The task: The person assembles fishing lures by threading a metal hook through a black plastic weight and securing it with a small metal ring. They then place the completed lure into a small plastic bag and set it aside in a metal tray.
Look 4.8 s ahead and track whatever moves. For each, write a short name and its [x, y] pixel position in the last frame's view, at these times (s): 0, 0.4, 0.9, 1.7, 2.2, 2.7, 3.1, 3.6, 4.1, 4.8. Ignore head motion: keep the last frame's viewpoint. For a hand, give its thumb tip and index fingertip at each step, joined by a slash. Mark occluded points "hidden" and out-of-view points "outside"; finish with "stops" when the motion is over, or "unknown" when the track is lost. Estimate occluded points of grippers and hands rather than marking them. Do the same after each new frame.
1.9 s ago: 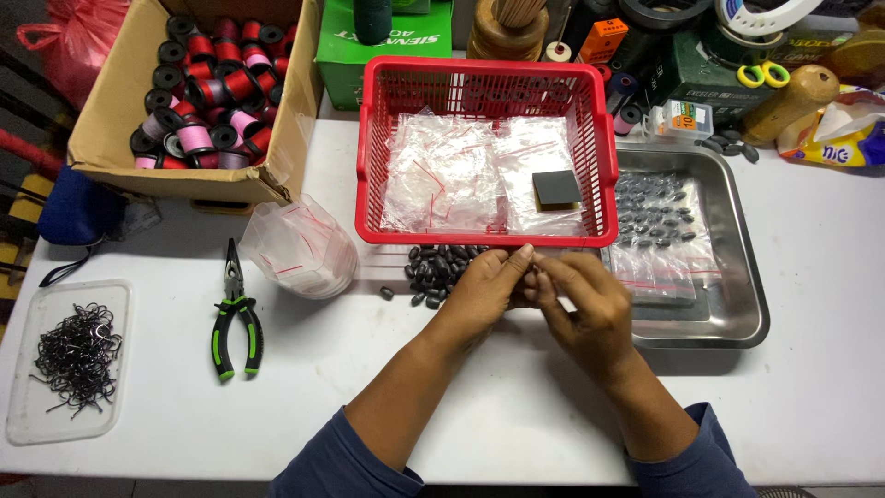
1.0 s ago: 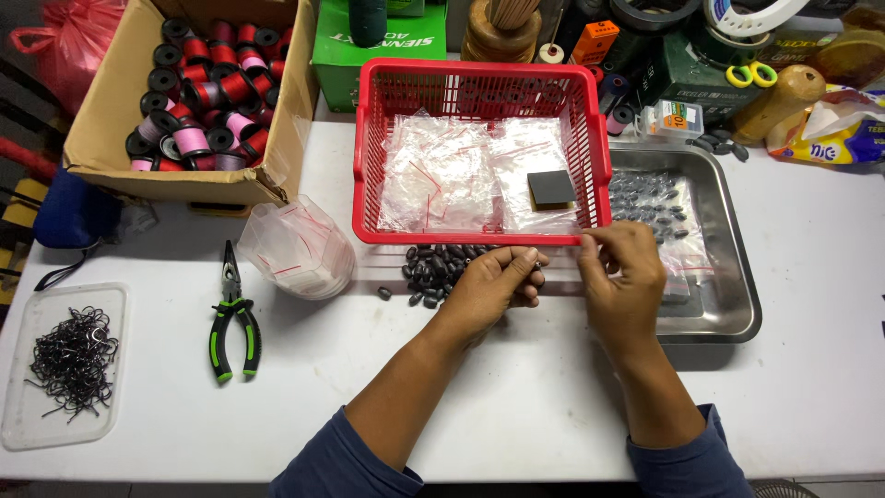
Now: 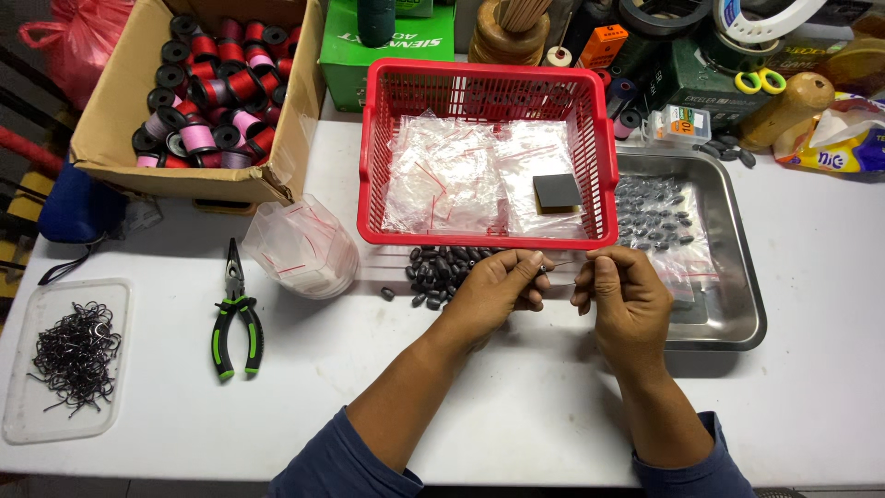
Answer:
black oval weight: [543, 268] [544, 270] [551, 272] [561, 274] [563, 276] stops
thin bent metal wire: [566, 267] [567, 269] [559, 273] [579, 283] [574, 289] [567, 291] [583, 292] [569, 273] [574, 281] [578, 298]
left hand: [540, 255]/[548, 266] [543, 256]/[549, 267] [557, 280]/[558, 267] [559, 280]/[561, 271] [559, 279]/[564, 273] [560, 278]/[566, 277] [564, 283]/[567, 276] [563, 278]/[560, 271] [563, 279]/[565, 277] [563, 281]/[568, 281]
right hand: [605, 257]/[590, 256] [596, 259]/[583, 259] [571, 263]/[561, 257] [593, 258]/[581, 251] [579, 267]/[565, 254] [565, 269]/[556, 259] [595, 263]/[581, 249] [575, 276]/[567, 259] [586, 268]/[573, 263] [588, 267]/[570, 276]

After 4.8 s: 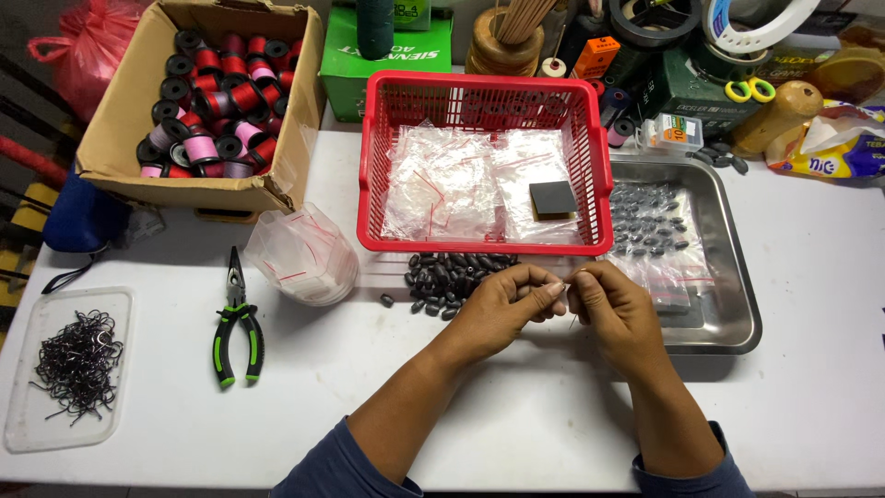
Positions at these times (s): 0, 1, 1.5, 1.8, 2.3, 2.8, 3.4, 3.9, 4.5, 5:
thin bent metal wire: [575, 303] [571, 305] [572, 306] [573, 307] [573, 307] [573, 303] [566, 307] [572, 302] [559, 304] [597, 264]
right hand: [585, 273]/[567, 281] [566, 279]/[554, 272] [569, 277]/[558, 267] [569, 278]/[559, 267] [568, 280]/[560, 271] [580, 276]/[569, 270] [563, 284]/[553, 275] [578, 275]/[567, 268] [573, 281]/[562, 276] [634, 259]/[623, 257]

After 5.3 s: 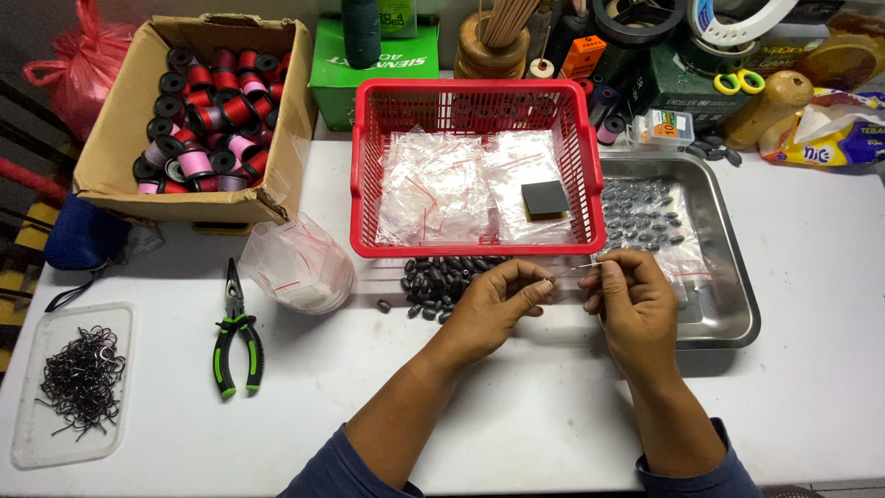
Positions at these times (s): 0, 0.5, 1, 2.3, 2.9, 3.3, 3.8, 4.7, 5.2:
thin bent metal wire: [588, 267] [584, 268] [582, 274] [571, 293] [558, 304] [572, 297] [576, 297] [588, 283] [581, 297]
left hand: [548, 283]/[552, 274] [545, 277]/[547, 273] [544, 275]/[546, 271] [549, 286]/[545, 277] [554, 292]/[550, 281] [557, 292]/[552, 281] [557, 296]/[554, 284] [559, 298]/[559, 288] [554, 302]/[551, 288]
right hand: [610, 262]/[599, 260] [613, 261]/[602, 260] [610, 263]/[601, 261] [590, 268]/[580, 266] [560, 284]/[552, 285] [580, 275]/[578, 271] [585, 270]/[569, 271] [604, 261]/[590, 255] [589, 269]/[574, 262]

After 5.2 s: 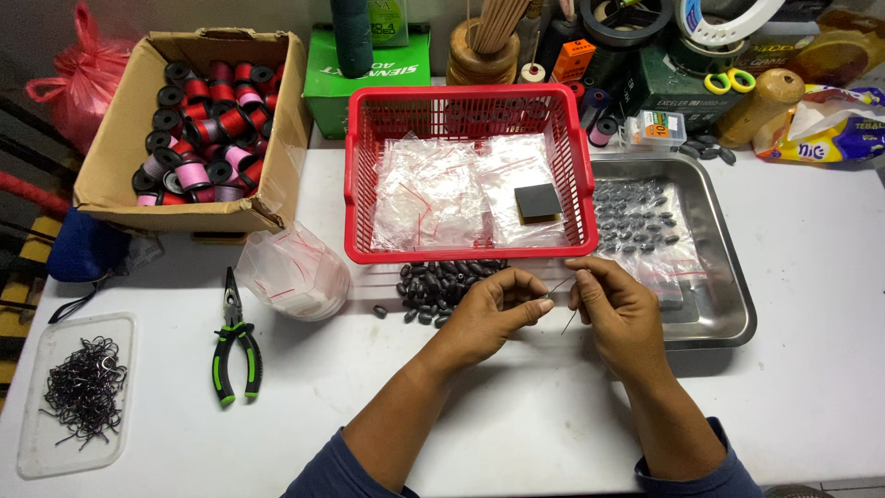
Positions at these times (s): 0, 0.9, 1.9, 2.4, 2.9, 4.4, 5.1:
thin bent metal wire: [574, 299] [569, 301] [565, 297] [564, 306] [562, 313] [578, 298] [586, 286]
left hand: [548, 305]/[545, 291] [554, 310]/[546, 290] [536, 285]/[547, 292] [553, 306]/[547, 286] [549, 287]/[557, 288] [552, 307]/[549, 292] [543, 291]/[555, 288]
right hand: [581, 272]/[566, 265] [580, 272]/[565, 265] [579, 277]/[563, 273] [571, 280]/[556, 280] [567, 286]/[556, 283] [593, 273]/[579, 267] [605, 270]/[593, 266]

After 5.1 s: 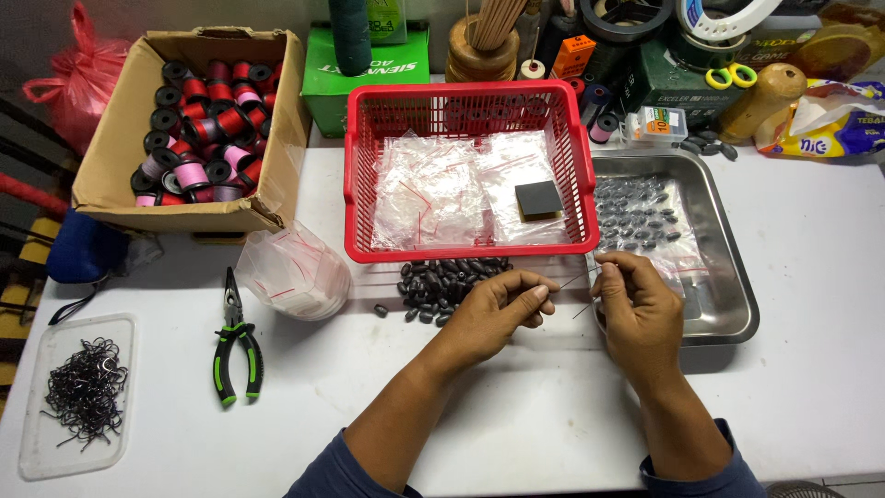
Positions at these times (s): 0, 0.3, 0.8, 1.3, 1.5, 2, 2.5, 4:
thin bent metal wire: [588, 284] [588, 280] [612, 233] [578, 227] hidden hidden hidden hidden
left hand: [544, 289]/[556, 286] [544, 288]/[555, 286] [547, 293]/[559, 290] [547, 291]/[559, 290] [547, 292]/[559, 291] [548, 292]/[559, 291] [550, 295]/[560, 293] [526, 285]/[536, 282]
right hand: [607, 268]/[594, 263] [606, 266]/[594, 261] [636, 231]/[627, 226] [586, 229]/[577, 224] [582, 236]/[576, 222] [574, 248]/[575, 225] [585, 242]/[585, 222] [467, 215]/[469, 202]

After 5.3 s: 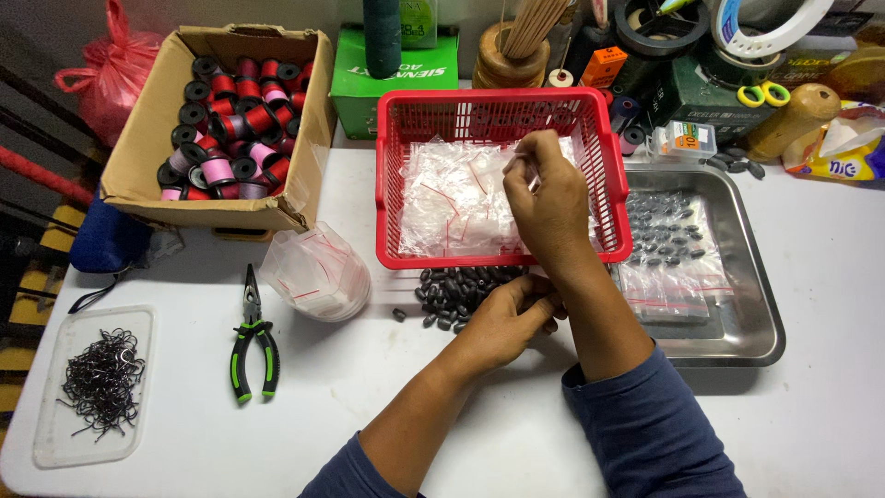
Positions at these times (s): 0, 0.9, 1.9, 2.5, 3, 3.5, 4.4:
small clear zip bag: [503, 177] [523, 207] [535, 234] [543, 238] [563, 259] [570, 228] [569, 273]
left hand: [560, 298]/[565, 295] [496, 238]/[504, 226] [513, 245]/[521, 230] [515, 247]/[521, 232] [508, 243]/[516, 231] [484, 230]/[490, 220] [576, 313]/[574, 293]
right hand: [520, 167]/[520, 155] [541, 177]/[538, 187] [559, 250]/[556, 238] [547, 258]/[539, 252] [578, 247]/[592, 236] [573, 243]/[575, 233] [575, 240]/[567, 278]

